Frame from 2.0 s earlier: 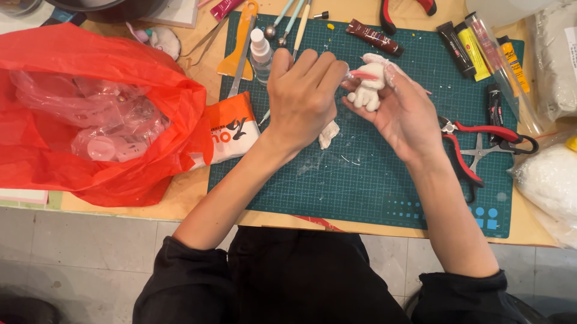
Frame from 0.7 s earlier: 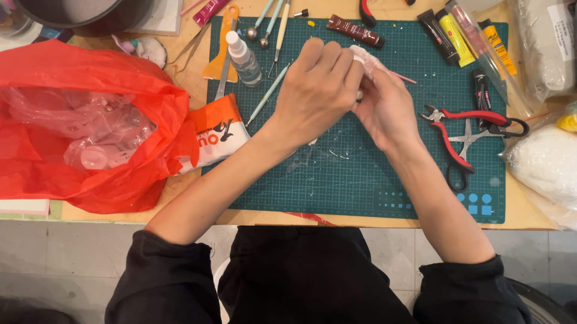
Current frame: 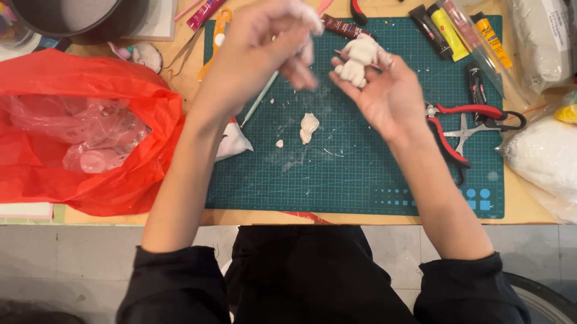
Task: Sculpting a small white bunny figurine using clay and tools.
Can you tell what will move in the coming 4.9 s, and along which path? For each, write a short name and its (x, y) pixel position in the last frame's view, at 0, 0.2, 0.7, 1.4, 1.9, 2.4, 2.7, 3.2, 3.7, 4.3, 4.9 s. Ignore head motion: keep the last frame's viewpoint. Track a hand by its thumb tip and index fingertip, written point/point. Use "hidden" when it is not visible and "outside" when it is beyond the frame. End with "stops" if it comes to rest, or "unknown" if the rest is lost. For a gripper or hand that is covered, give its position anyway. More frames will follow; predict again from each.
white clay bunny figurine: (358, 60) (361, 60) (357, 68) (356, 69) (357, 70) (357, 69) (357, 69) (354, 72) stops
pink plastic sculpting tool: (322, 8) (316, 33) (334, 70) (330, 71) (325, 68) (327, 69) (323, 67) (326, 70) (323, 71) (327, 69) (327, 70)
left hand: (300, 33)/(313, 18) (308, 48)/(311, 25) (323, 69)/(315, 72) (318, 73)/(312, 74) (303, 78)/(306, 75) (309, 78)/(310, 74) (305, 77)/(309, 71) (314, 69)/(310, 68) stops
right hand: (384, 52)/(361, 39) (385, 43)/(355, 38) (378, 47)/(348, 49) (379, 46)/(351, 47) (379, 47)/(350, 47) (379, 47)/(350, 49) (378, 47)/(349, 48) (374, 49)/(345, 49) (376, 52)/(347, 47) (374, 52)/(346, 47) (371, 53)/(347, 46)

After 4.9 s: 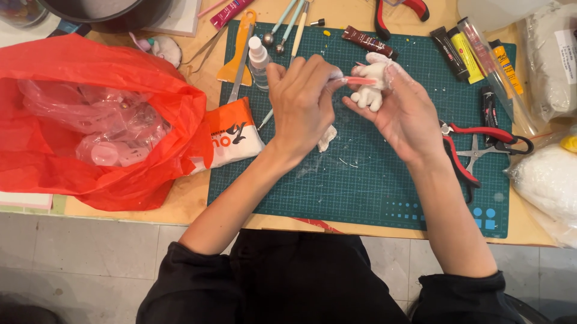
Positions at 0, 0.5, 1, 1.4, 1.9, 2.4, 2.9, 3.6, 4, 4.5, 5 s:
pink plastic sculpting tool: (351, 80) (350, 81) (358, 82) (358, 82) (361, 82) (362, 83) (363, 82) (358, 83) (356, 80) (352, 79) (356, 84)
left hand: (338, 77)/(333, 76) (339, 78)/(337, 77) (340, 94)/(346, 84) (341, 95)/(346, 85) (344, 92)/(351, 82) (345, 96)/(352, 84) (347, 95)/(354, 81) (337, 85)/(345, 81) (340, 80)/(342, 81) (340, 79)/(339, 77) (341, 80)/(340, 75)
right hand: (394, 68)/(368, 58) (401, 65)/(371, 56) (403, 65)/(372, 59) (405, 65)/(374, 59) (405, 64)/(374, 59) (404, 63)/(374, 57) (407, 62)/(375, 56) (403, 64)/(371, 57) (401, 67)/(369, 58) stops

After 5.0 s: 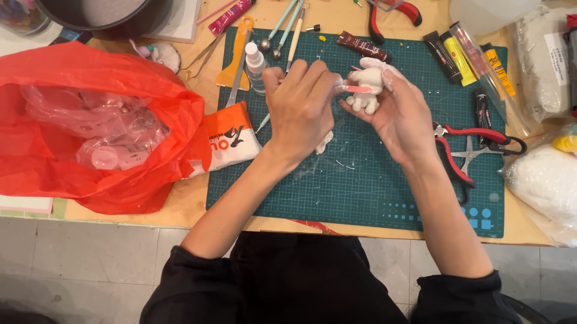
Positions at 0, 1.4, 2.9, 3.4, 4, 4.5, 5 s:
pink plastic sculpting tool: (350, 88) (341, 81) (357, 84) (361, 83) (350, 70) (347, 86) (323, 56)
left hand: (335, 84)/(335, 79) (328, 80)/(330, 77) (336, 89)/(345, 78) (344, 93)/(349, 86) (338, 72)/(338, 72) (331, 90)/(335, 87) (318, 69)/(317, 64)
right hand: (391, 73)/(363, 61) (392, 71)/(363, 64) (389, 72)/(359, 65) (390, 73)/(360, 65) (390, 72)/(361, 67) (392, 69)/(359, 72) (393, 72)/(361, 73)

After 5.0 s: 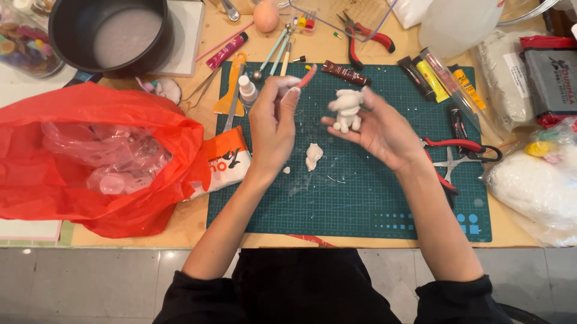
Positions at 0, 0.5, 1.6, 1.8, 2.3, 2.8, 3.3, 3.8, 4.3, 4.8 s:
white clay bunny figurine: (347, 110) (339, 125) (349, 102) (351, 101) (363, 98) stops
pink plastic sculpting tool: (305, 80) (327, 99) (325, 98) (319, 92) (356, 115) (359, 113) (360, 113) (361, 114) (356, 116) (356, 113)
left hand: (301, 91)/(300, 87) (334, 114)/(332, 108) (314, 103)/(315, 95) (313, 102)/(311, 92) (350, 126)/(350, 111) (348, 131)/(353, 116) (346, 132)/(354, 114) (347, 134)/(355, 115) (344, 134)/(351, 119) (344, 132)/(349, 116)
right hand: (368, 90)/(340, 93) (354, 101)/(330, 111) (371, 84)/(342, 89) (375, 82)/(348, 89) (388, 89)/(354, 84) (385, 92)/(353, 84) (385, 93)/(352, 86) (385, 95)/(352, 86) (385, 94)/(353, 89) (385, 94)/(362, 86)

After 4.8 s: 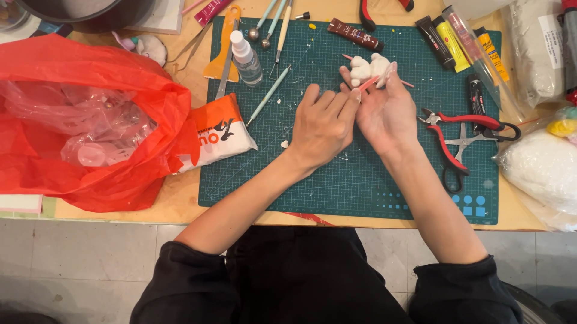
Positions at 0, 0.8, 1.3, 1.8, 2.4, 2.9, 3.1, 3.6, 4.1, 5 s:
pink plastic sculpting tool: (363, 86) (366, 88) (365, 89) (366, 91) (363, 88) (365, 90) (361, 90) (363, 89) (361, 91) (323, 63)
left hand: (349, 108)/(356, 89) (352, 108)/(357, 96) (352, 107)/(356, 99) (356, 104)/(357, 99) (352, 105)/(354, 95) (351, 112)/(357, 95) (349, 110)/(353, 96) (349, 110)/(355, 90) (347, 112)/(355, 92) (313, 72)/(314, 60)
right hand: (397, 65)/(371, 54) (397, 65)/(373, 53) (398, 64)/(373, 51) (396, 64)/(372, 51) (398, 65)/(372, 53) (398, 64)/(361, 53) (397, 65)/(360, 53) (396, 65)/(360, 51) (398, 65)/(362, 52) (401, 49)/(366, 46)

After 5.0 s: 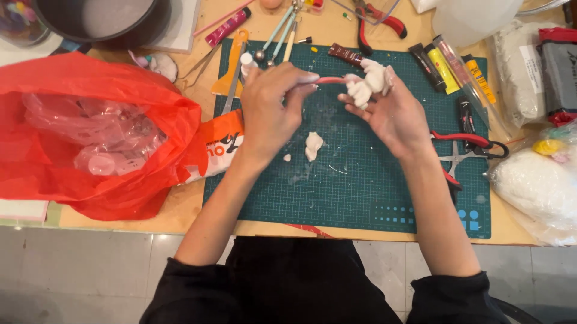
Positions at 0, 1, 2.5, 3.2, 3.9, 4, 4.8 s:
white clay bunny figurine: (368, 84) (351, 101) stops
pink plastic sculpting tool: (323, 80) (343, 102) (343, 102) (342, 101) (347, 103) (342, 101) (349, 103)
left hand: (314, 88)/(315, 77) (327, 106)/(327, 99) (325, 113)/(330, 99) (321, 106)/(328, 97) (334, 114)/(336, 99) (326, 112)/(331, 98) (335, 114)/(336, 100)
right hand: (394, 69)/(362, 65) (367, 84)/(345, 80) (374, 77)/(343, 89) stops

